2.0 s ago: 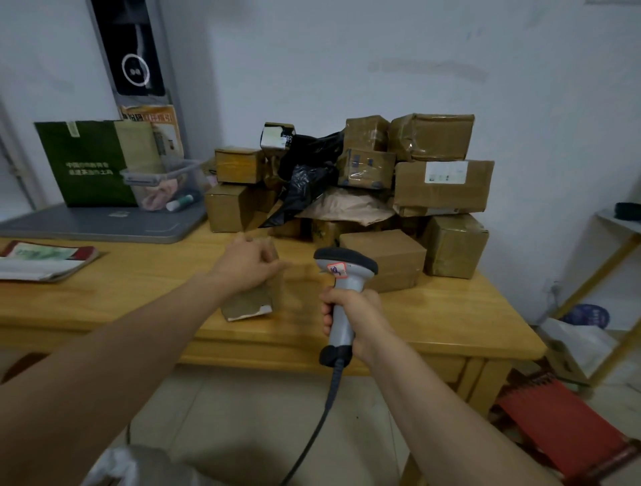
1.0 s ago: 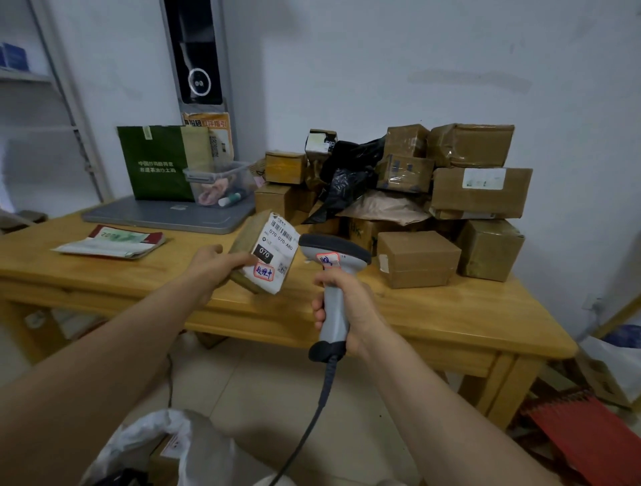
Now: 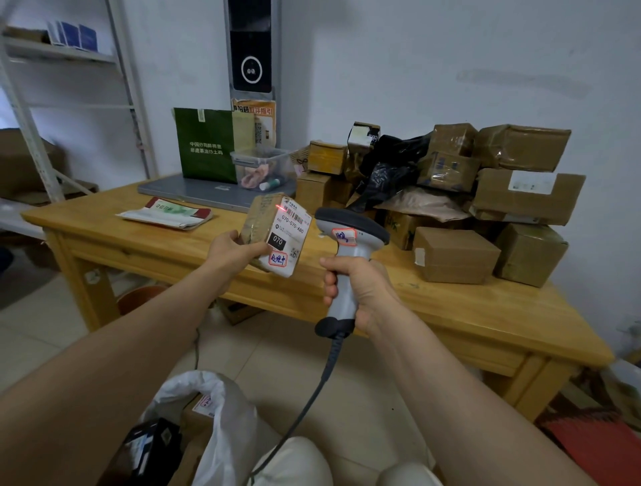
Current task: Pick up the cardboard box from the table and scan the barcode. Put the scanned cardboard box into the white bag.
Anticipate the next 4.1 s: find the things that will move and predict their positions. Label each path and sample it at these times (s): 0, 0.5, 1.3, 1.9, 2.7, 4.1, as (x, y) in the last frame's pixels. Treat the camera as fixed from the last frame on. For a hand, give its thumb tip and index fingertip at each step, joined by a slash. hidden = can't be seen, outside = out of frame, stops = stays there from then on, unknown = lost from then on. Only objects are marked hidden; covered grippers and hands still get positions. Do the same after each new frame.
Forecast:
gray handheld barcode scanner: (349, 256) (328, 254) (223, 353) (330, 309) (544, 263) (570, 198)
small cardboard box with white label: (276, 235) (259, 234) (119, 437) hidden hidden hidden
taped cardboard box marked 4-1-3: (522, 148) (522, 148) (522, 148) (522, 148) (522, 148) (503, 130)
left hand: (273, 250)/(249, 237) (255, 249)/(225, 236) (117, 416)/(100, 438) (276, 306)/(258, 289) (465, 226)/(471, 203) (462, 125)/(464, 127)
right hand: (315, 265)/(326, 268) (295, 263)/(305, 267) (196, 367)/(204, 367) (305, 313)/(314, 316) (508, 262)/(515, 265) (534, 196)/(539, 195)

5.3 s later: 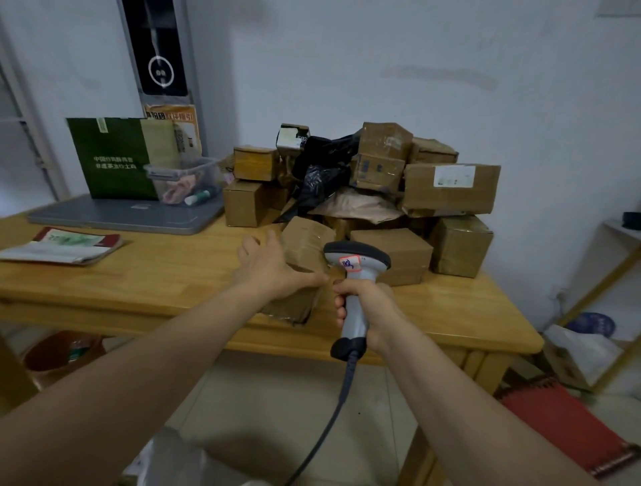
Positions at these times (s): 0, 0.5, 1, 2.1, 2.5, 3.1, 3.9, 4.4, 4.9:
gray handheld barcode scanner: (356, 286) (357, 288) (314, 297) (156, 339) (124, 351) (86, 452) (128, 442) (263, 336) (421, 293)
taped cardboard box marked 4-1-3: (298, 269) (286, 266) (222, 255) (71, 314) (42, 335) outside outside hidden hidden
left hand: (329, 273)/(272, 231) (315, 255)/(263, 238) (216, 213)/(195, 201) (99, 241)/(83, 240) (71, 257)/(48, 252) outside outside (221, 335)/(212, 303) (376, 267)/(383, 228)
right hand: (330, 293)/(334, 294) (330, 296)/(336, 297) (289, 317)/(297, 306) (149, 370)/(148, 365) (111, 391)/(114, 377) outside/(70, 482) (105, 471)/(112, 467) (243, 353)/(247, 357) (395, 302)/(402, 301)

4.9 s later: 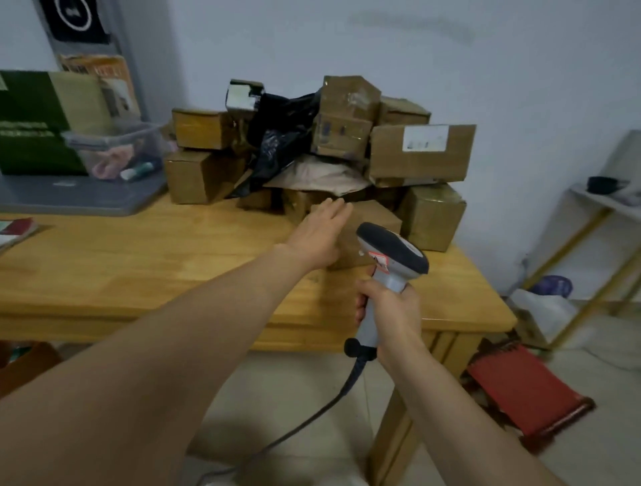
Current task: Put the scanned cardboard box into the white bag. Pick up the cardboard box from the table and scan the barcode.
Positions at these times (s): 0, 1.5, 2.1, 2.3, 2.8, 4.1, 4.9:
gray handheld barcode scanner: (386, 277) (391, 293) (344, 307) (282, 305) (181, 328) (58, 445) (77, 431)
plain brown cardboard box: (363, 228) (277, 259) (245, 250) (209, 225) (92, 229) outside outside
left hand: (339, 245)/(347, 200) (298, 247)/(280, 217) (253, 237)/(214, 193) (198, 243)/(181, 235) (96, 264)/(72, 247) outside (9, 480)/outside
right hand: (357, 287)/(364, 287) (357, 296)/(364, 287) (311, 318)/(315, 307) (243, 318)/(248, 310) (135, 356)/(142, 350) outside (48, 463)/(77, 444)

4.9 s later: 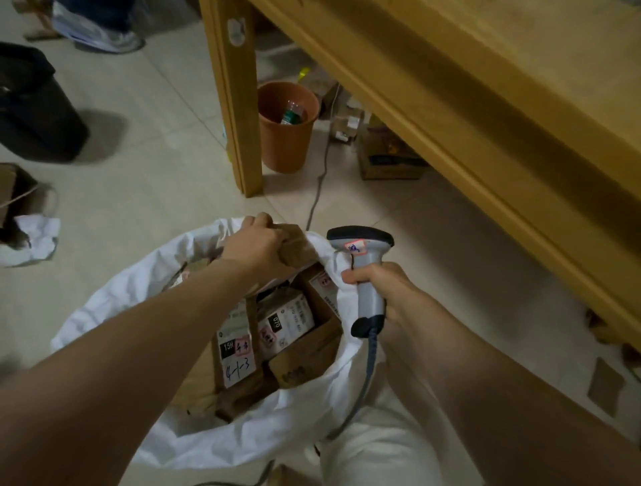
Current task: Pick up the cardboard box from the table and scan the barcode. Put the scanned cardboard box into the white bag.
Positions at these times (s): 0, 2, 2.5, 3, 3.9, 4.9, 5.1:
gray handheld barcode scanner: (365, 269) (312, 336) (333, 310) (318, 327) (301, 295) (308, 260) (313, 260)
plain brown cardboard box: (290, 251) (205, 327) stops
white woven bag: (225, 346) (222, 354) (204, 354) (184, 390) (177, 405) (204, 348) (208, 349)
left hand: (304, 265)/(295, 231) (80, 388)/(72, 395) (56, 351)/(31, 346) (54, 380)/(27, 372) (96, 316)/(78, 329) (123, 271)/(109, 292) (160, 300)/(148, 301)
right hand: (339, 282)/(353, 276) (293, 357)/(312, 357) (315, 330)/(332, 322) (302, 349)/(320, 339) (278, 315)/(279, 301) (281, 281)/(305, 263) (292, 278)/(312, 262)

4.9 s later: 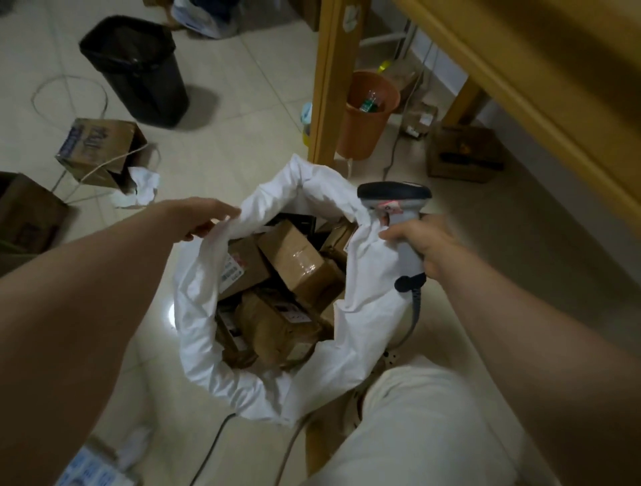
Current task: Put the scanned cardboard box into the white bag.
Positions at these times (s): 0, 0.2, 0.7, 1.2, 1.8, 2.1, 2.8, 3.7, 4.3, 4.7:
gray handheld barcode scanner: (401, 222) (403, 224) (433, 193) (419, 268) (467, 141) (413, 296) (502, 212) (504, 282) outside hidden
white woven bag: (285, 291) (291, 291) (297, 247) (286, 302) (296, 263) (293, 313) (298, 304) (303, 350) (323, 424) hidden
left hand: (240, 210)/(224, 227) (264, 239)/(251, 240) (196, 141)/(179, 131) (235, 336)/(220, 335) (182, 173)/(181, 180) (231, 363)/(222, 350) (166, 245)/(162, 257) (152, 288)/(103, 264) (418, 391)/(410, 350) unknown
right hand: (376, 235)/(394, 226) (383, 236)/(398, 227) (409, 205)/(434, 195) (396, 282)/(414, 280) (428, 162)/(451, 147) (390, 314)/(393, 304) (458, 228)/(468, 210) (471, 298)/(485, 272) outside unknown

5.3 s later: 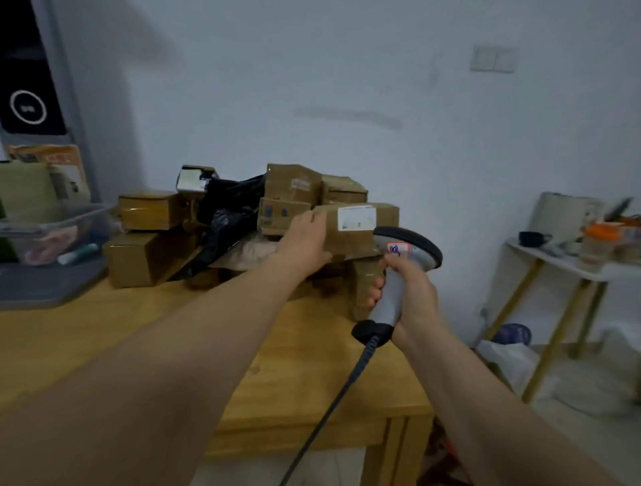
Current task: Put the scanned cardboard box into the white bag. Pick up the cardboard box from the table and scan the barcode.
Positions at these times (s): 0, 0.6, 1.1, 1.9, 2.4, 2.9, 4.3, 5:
gray handheld barcode scanner: (397, 276) (395, 267) (346, 308) (257, 342) (163, 394) (124, 410) outside (293, 332)
wide cardboard box with white label: (356, 228) (359, 226) (279, 264) (170, 366) (41, 335) outside outside hidden
left hand: (333, 253)/(326, 211) (341, 251)/(341, 200) (252, 318)/(251, 250) (126, 359)/(121, 359) (4, 381)/outside outside outside (228, 317)/(204, 296)
right hand: (378, 259)/(377, 267) (382, 247)/(376, 257) (313, 315)/(315, 299) (223, 347)/(244, 341) (126, 412)/(131, 425) (70, 441)/(83, 441) outside (263, 340)/(272, 347)

